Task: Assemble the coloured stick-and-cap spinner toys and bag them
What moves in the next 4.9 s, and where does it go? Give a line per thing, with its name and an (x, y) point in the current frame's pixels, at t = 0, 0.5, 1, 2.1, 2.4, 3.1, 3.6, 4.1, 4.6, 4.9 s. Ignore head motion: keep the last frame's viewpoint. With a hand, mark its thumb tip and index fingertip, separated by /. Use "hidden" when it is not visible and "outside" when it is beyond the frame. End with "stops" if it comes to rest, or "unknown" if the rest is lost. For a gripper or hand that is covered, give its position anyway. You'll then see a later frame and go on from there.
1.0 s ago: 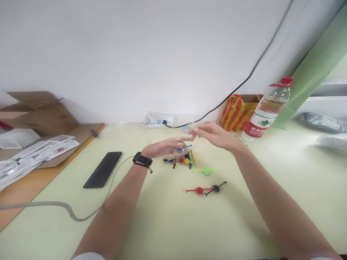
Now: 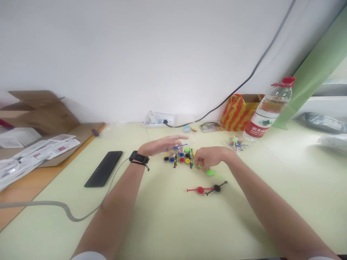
clear plastic bag: (173, 148) (176, 148) (179, 148) (177, 142) (173, 140) (180, 157) (185, 170) stops
blue spinner toy: (177, 147) (177, 148) (181, 149) (180, 143) (181, 148) (184, 160) (186, 169) stops
green spinner toy: (209, 173) (208, 129) (186, 140) (174, 146) (175, 137) (182, 155) (188, 171) stops
red spinner toy: (200, 190) (200, 190) (200, 190) (200, 190) (200, 190) (191, 155) (192, 144) (195, 139) (195, 147) (189, 148)
left hand: (181, 142)/(189, 139) (182, 143)/(191, 140) (187, 147)/(195, 144) (184, 135)/(183, 149) (177, 128)/(179, 135) unknown
right hand: (206, 171)/(200, 171) (213, 122)/(215, 123) (191, 132)/(191, 132) (204, 126)/(203, 126) (192, 159)/(194, 161) (195, 151)/(195, 151) (198, 139)/(196, 140) (198, 135)/(196, 135) (199, 147)/(197, 145) (195, 147)/(195, 147)

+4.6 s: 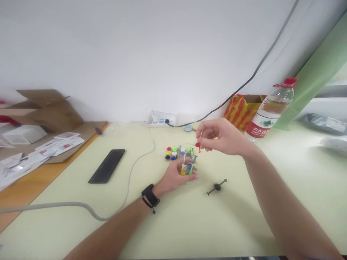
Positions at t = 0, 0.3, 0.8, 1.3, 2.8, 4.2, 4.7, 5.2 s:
clear plastic bag: (187, 168) (187, 169) (187, 169) (187, 168) (185, 167) (191, 166) (196, 172) (192, 169)
blue spinner toy: (190, 167) (190, 167) (190, 167) (190, 167) (189, 167) (194, 162) (200, 169) (193, 168)
green spinner toy: (190, 170) (191, 170) (190, 170) (190, 170) hidden (195, 169) (201, 175) (197, 172)
red spinner toy: (198, 144) (193, 146) (193, 146) (195, 144) (196, 162) (198, 162) (207, 171) (201, 171)
right hand: (202, 145)/(200, 143) (199, 145)/(199, 144) (202, 144)/(199, 145) (204, 139)/(201, 142) (205, 157)/(200, 157) (201, 152)/(200, 151) (204, 154)/(201, 157) (210, 147)/(208, 150)

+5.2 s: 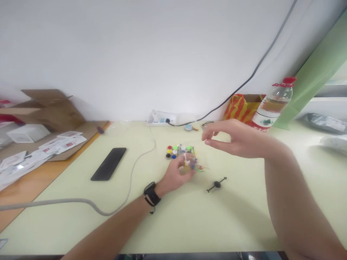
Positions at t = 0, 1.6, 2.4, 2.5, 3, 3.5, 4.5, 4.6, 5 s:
clear plastic bag: (192, 166) (191, 169) (191, 168) (191, 168) hidden hidden (197, 171) stops
blue spinner toy: (193, 165) (194, 167) hidden hidden hidden hidden (197, 169) stops
black spinner toy: (217, 184) (201, 152) (197, 164) (196, 165) hidden hidden (203, 162) (205, 155) (197, 147)
right hand: (209, 143)/(208, 146) (207, 145)/(197, 145) (208, 146)/(204, 140) (209, 148)/(207, 138) (202, 158)/(200, 158) (204, 154)/(202, 157) (208, 155)/(208, 160) (208, 149)/(209, 151) (203, 140)/(202, 142)

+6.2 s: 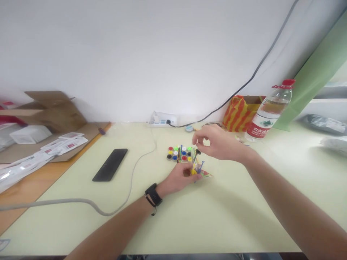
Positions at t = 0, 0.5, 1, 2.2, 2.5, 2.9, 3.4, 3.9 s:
black spinner toy: (198, 152) (211, 158) (198, 155) (199, 163) (195, 160) (194, 163) (195, 165) hidden
left hand: (204, 176)/(201, 177) (204, 177)/(204, 173) (204, 174)/(202, 173) (202, 174)/(202, 163) (201, 172)/(201, 164) (200, 170)/(199, 160) (200, 172)/(198, 163) (198, 168)/(193, 158)
right hand: (202, 145)/(196, 147) (215, 151)/(209, 151) (207, 148)/(202, 150) (213, 163)/(209, 167) (210, 154)/(207, 159) (210, 156)/(205, 162) (209, 153)/(205, 156) (204, 167)/(200, 166)

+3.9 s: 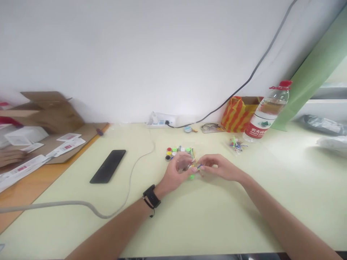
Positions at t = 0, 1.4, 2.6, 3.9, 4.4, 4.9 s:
clear plastic bag: (195, 170) (199, 180) (195, 174) (196, 176) (196, 175) (196, 171)
blue spinner toy: hidden (201, 185) (196, 179) (197, 179) (197, 178) hidden
green spinner toy: (192, 177) (203, 188) (194, 185) (195, 185) (195, 183) (195, 178)
red spinner toy: hidden hidden (202, 182) (203, 181) (203, 180) (203, 175)
black spinner toy: hidden (193, 180) (186, 175) (187, 175) (188, 174) (188, 170)
left hand: (196, 169)/(192, 159) (191, 160)/(191, 162) (184, 156)/(187, 156) (186, 158)/(188, 156) stops
right hand: (202, 168)/(199, 167) (198, 169)/(198, 169) (208, 153)/(201, 155) (203, 159)/(201, 157) stops

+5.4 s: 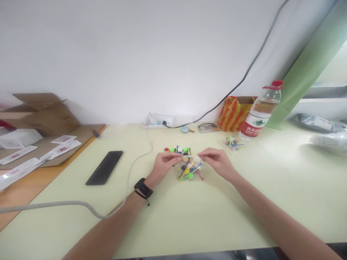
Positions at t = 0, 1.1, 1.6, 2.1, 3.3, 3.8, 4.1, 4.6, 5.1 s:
clear plastic bag: (191, 168) (197, 183) (204, 185) hidden (244, 151) stops
green spinner toy: (190, 176) (196, 190) (204, 193) hidden hidden hidden hidden hidden hidden
red spinner toy: (197, 172) (204, 186) (212, 191) hidden hidden hidden hidden hidden hidden
black spinner toy: (183, 168) (189, 179) (196, 183) hidden hidden hidden hidden hidden hidden
left hand: (183, 158)/(183, 156) (193, 171)/(191, 172) (196, 172)/(190, 176) (195, 172)/(192, 179) (195, 176)/(192, 181) (195, 175)/(193, 181) (194, 174)/(192, 180) (185, 167)/(190, 161) (186, 166)/(190, 165)
right hand: (201, 157)/(198, 158) (199, 170)/(201, 175) (204, 173)/(205, 178) (239, 175)/(241, 183) unknown

